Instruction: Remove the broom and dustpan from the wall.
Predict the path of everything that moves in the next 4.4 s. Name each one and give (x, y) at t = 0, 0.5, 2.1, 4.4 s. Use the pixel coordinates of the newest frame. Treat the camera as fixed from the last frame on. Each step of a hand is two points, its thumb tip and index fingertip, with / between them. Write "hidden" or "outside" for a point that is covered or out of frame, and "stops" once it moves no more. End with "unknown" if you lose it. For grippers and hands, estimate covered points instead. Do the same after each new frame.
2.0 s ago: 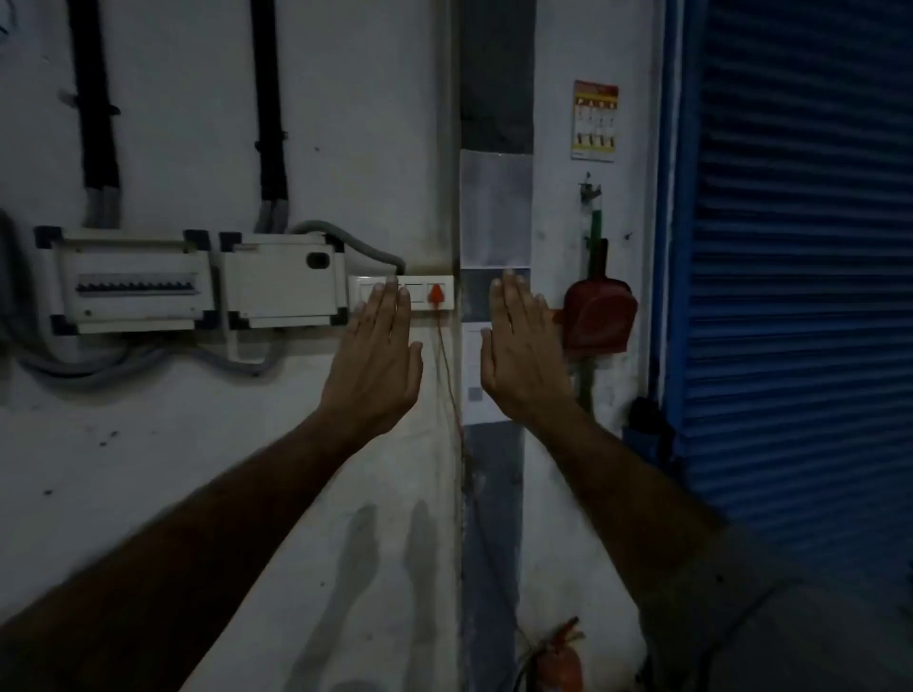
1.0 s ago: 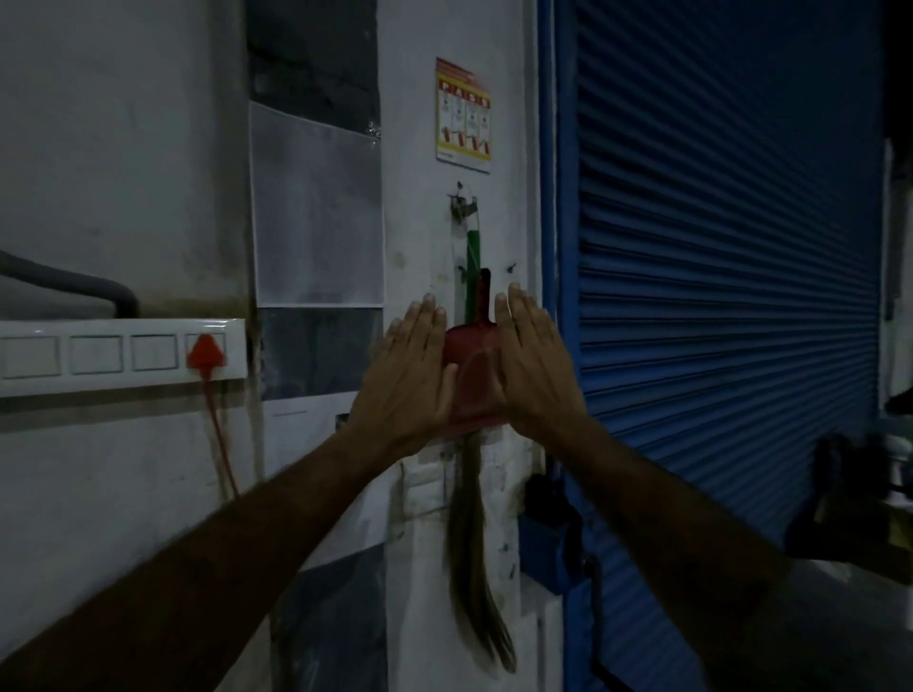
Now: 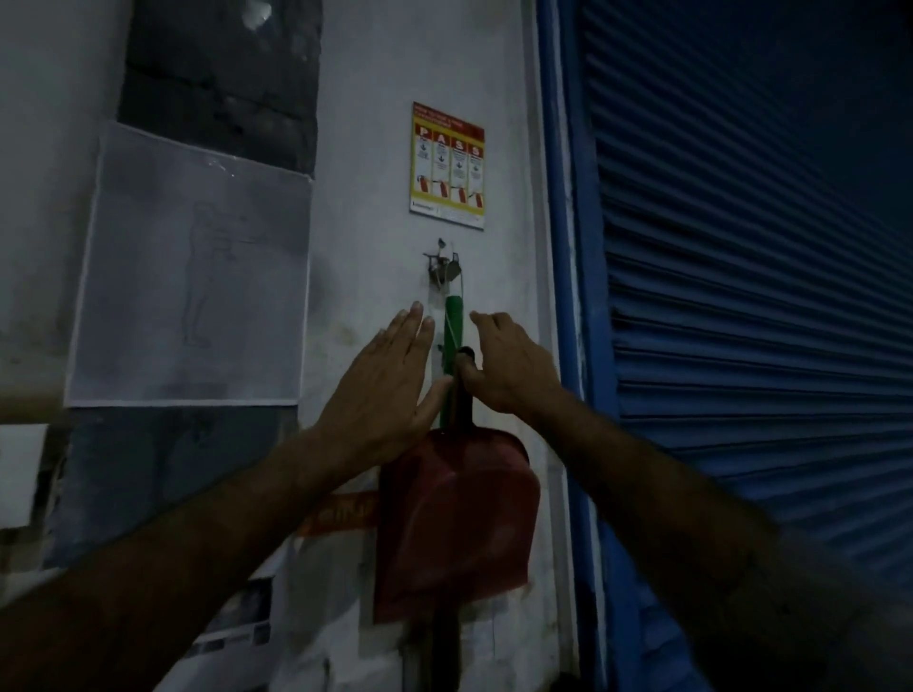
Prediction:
red plastic dustpan: (458, 514) (455, 491) (453, 533) hidden
grass broom with green handle: (447, 621) (447, 621) (452, 398) hidden
left hand: (445, 377)/(424, 317) (435, 351)/(416, 340) (455, 405)/(463, 419) unknown
right hand: (461, 353)/(474, 315) (458, 341)/(474, 347) (436, 304)/(454, 318) unknown

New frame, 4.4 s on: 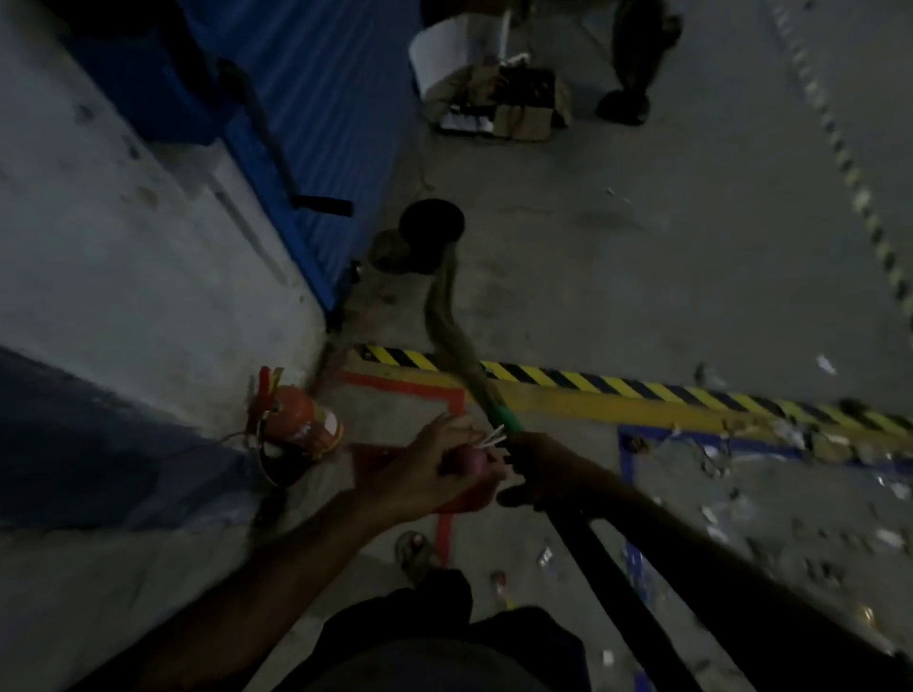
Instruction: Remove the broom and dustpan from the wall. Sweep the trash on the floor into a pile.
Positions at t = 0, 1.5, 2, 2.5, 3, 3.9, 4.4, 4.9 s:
red plastic dustpan: (414, 477) (690, 648) (647, 594) (602, 559) (574, 549) (559, 582) (559, 620) (566, 597)
grass broom with green handle: (501, 414) (733, 664) (687, 637) outside outside outside outside outside
cardboard and paper scraps: (799, 499) (799, 499) (799, 499) (799, 499) (799, 499) outside outside outside
left hand: (513, 476)/(502, 446) (633, 691)/(625, 669) (625, 619)/(601, 652) (569, 577)/(555, 593) (542, 565)/(531, 578) (529, 588)/(520, 599) (528, 622)/(515, 631) (534, 602)/(524, 613)
right hand: (499, 505)/(484, 466) outside outside outside outside outside outside outside

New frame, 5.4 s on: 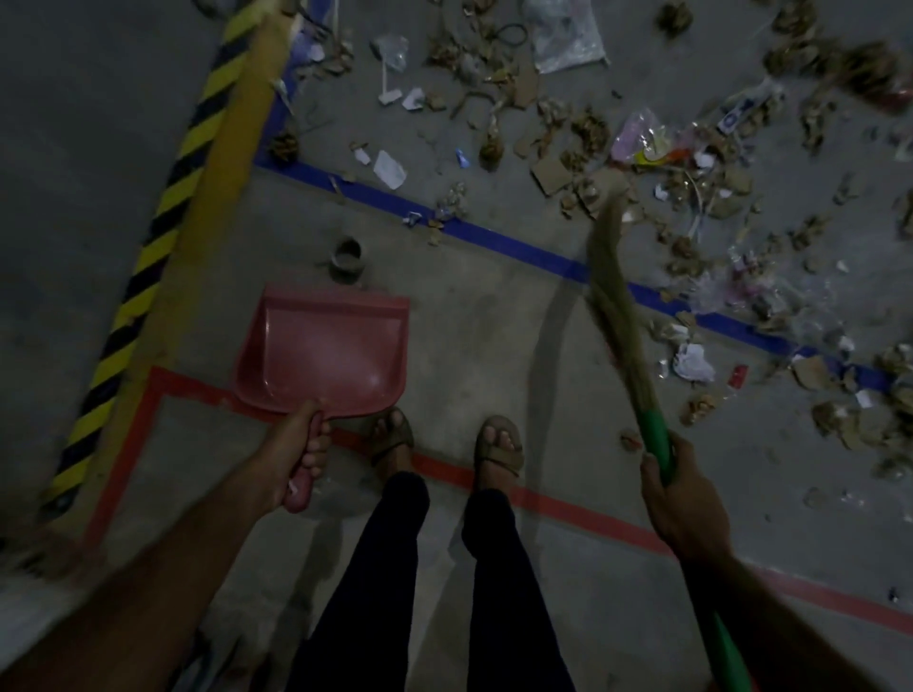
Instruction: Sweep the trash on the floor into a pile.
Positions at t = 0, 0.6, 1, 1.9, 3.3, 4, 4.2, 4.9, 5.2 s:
red plastic dustpan: (325, 354) (185, 355) (252, 322) (254, 327) (205, 259) (217, 166) (207, 138) (123, 116) (92, 140)
grass broom with green handle: (649, 417) (441, 406) (612, 326) (446, 315) (590, 323) (468, 220) (547, 195) (472, 189) (342, 171)
small cardboard tape core: (347, 258) (347, 258) (347, 258) (352, 233) (411, 113) (439, 119) (540, 65) (612, 73) (612, 73)
cardboard and paper scraps: (656, 171) (568, 137) (574, 134) (572, 117) (632, 56) (564, 48) (568, 38) outside outside
left hand: (323, 401)/(325, 427) (191, 403)/(191, 434) (263, 366)/(266, 390) (265, 372)/(267, 396) (216, 312)/(216, 333) (211, 208)/(208, 230) (204, 181)/(198, 201) (121, 163)/(113, 184) (98, 190)/(84, 201)
right hand: (648, 458)/(666, 435) (456, 421)/(466, 393) (606, 352)/(626, 353) (447, 335)/(462, 318) (590, 367)/(607, 319) (462, 243)/(483, 216) (532, 217)/(558, 205) (457, 224)/(493, 197) (345, 202)/(362, 167)

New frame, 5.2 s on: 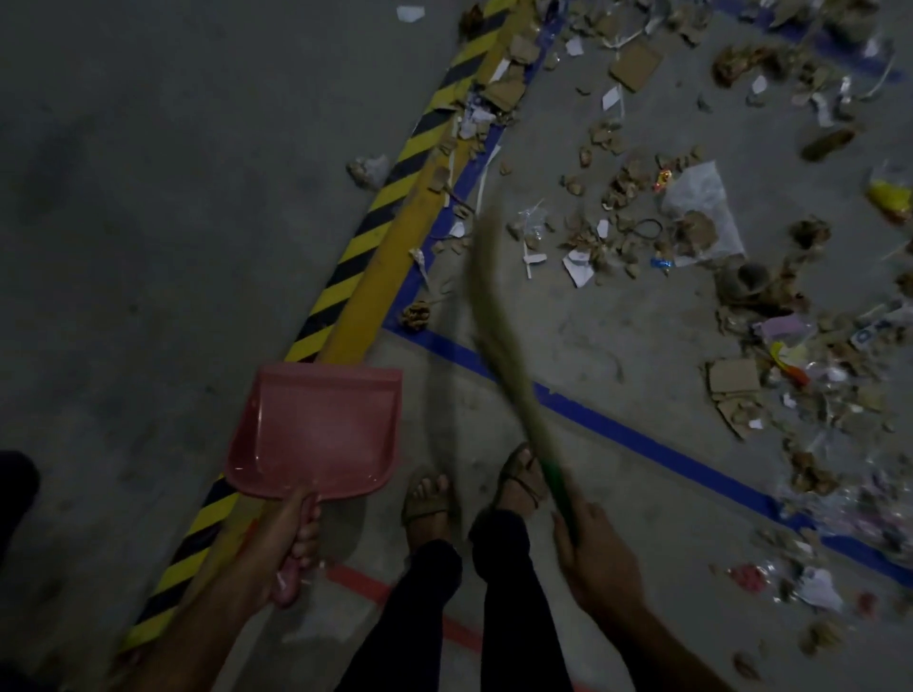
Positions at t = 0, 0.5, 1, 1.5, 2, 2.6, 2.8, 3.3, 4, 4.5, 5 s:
red plastic dustpan: (317, 431) (364, 394) (422, 349) (357, 406) (409, 374) (416, 292) (401, 249) (266, 126) (343, 103) (355, 105) (333, 66)
grass broom with green handle: (551, 469) (591, 398) (740, 433) (581, 548) (713, 464) (756, 408) (689, 365) (423, 192) (628, 222) (490, 242) (654, 204)
clear plastic bag: (702, 210) (702, 210) (760, 184) (732, 183) stops
cardboard and paper scraps: (763, 314) (760, 305) (809, 306) (804, 321) (821, 310) (776, 299) (776, 299) (776, 299) (721, 118) (770, 99) (748, 82)
left hand: (315, 484)/(311, 513) (365, 441)/(366, 469) (414, 395)/(411, 423) (341, 457)/(338, 485) (402, 420)/(399, 449) (408, 340)/(407, 369) (392, 298)/(389, 329) (266, 180)/(262, 192) (325, 139)/(312, 152) (330, 139)/(317, 150) (312, 105)/(301, 116)
right hand: (558, 515)/(571, 469) (585, 424)/(605, 394) (733, 477)/(761, 441) (588, 582)/(594, 541) (709, 510)/(725, 476) (742, 447)/(771, 416) (682, 408)/(706, 371) (438, 226)/(440, 182) (606, 244)/(634, 235) (484, 256)/(504, 246) (637, 235)/(672, 215)

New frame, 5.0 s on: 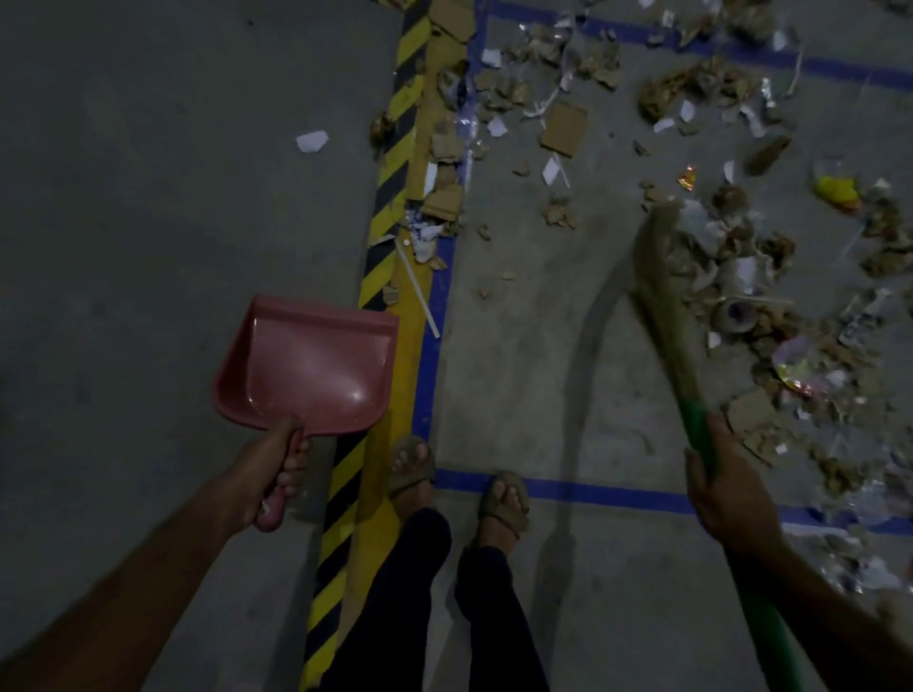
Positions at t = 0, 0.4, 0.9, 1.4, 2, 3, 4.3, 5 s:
red plastic dustpan: (310, 367) (272, 362) (357, 332) (378, 293) (346, 252) (294, 164) (271, 69) (325, 68)
grass broom with green handle: (692, 407) (449, 419) (673, 339) (586, 395) (600, 354) (531, 230) (476, 210) (657, 208)
flat white rectangular strip: (429, 178) (429, 178) (429, 178) (429, 178) (429, 178) (429, 178) (429, 178) (544, 110)
cardboard and paper scraps: (763, 293) (742, 270) (747, 276) (748, 275) (748, 275) (748, 275) (711, 130) (733, 131)
left hand: (303, 419)/(301, 447) (267, 414)/(265, 443) (351, 381)/(351, 404) (369, 342)/(367, 367) (342, 306)/(341, 330) (291, 218)/(289, 239) (254, 112)/(244, 122) (311, 114)/(301, 122)
right hand: (691, 454)/(714, 415) (468, 450)/(455, 407) (662, 366)/(688, 346) (591, 424)/(603, 392) (607, 398)/(619, 351) (538, 276)/(552, 226) (464, 245)/(492, 208) (638, 235)/(675, 222)

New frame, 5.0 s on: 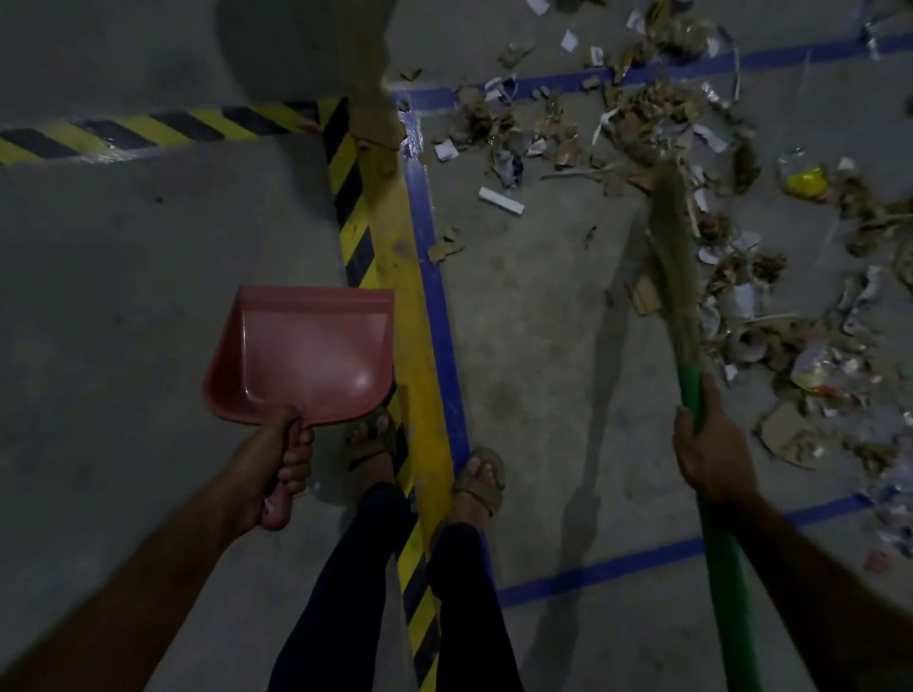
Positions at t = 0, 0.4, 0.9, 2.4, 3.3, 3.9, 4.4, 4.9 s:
red plastic dustpan: (302, 357) (266, 355) (232, 317) (355, 103) (193, 38) (124, 52) outside outside
grass broom with green handle: (689, 370) (493, 429) (634, 336) (675, 176) (508, 169) (392, 169) (512, 153) (630, 249)
flat white rectangular strip: (501, 201) (667, 203) stops
cardboard and paper scraps: (742, 264) (721, 256) (696, 226) (750, 185) (723, 184) stops
left hand: (304, 412)/(301, 438) (264, 411)/(260, 439) (240, 374)/(236, 402) (340, 152)/(336, 169) (165, 93)/(149, 108) (96, 106)/(75, 122) (271, 41)/(257, 48) outside
right hand: (680, 409)/(711, 379) (501, 466)/(511, 422) (621, 375)/(652, 342) (661, 206)/(690, 190) (488, 203)/(523, 183) (383, 187)/(405, 179) (502, 186)/(531, 161) (622, 271)/(648, 258)

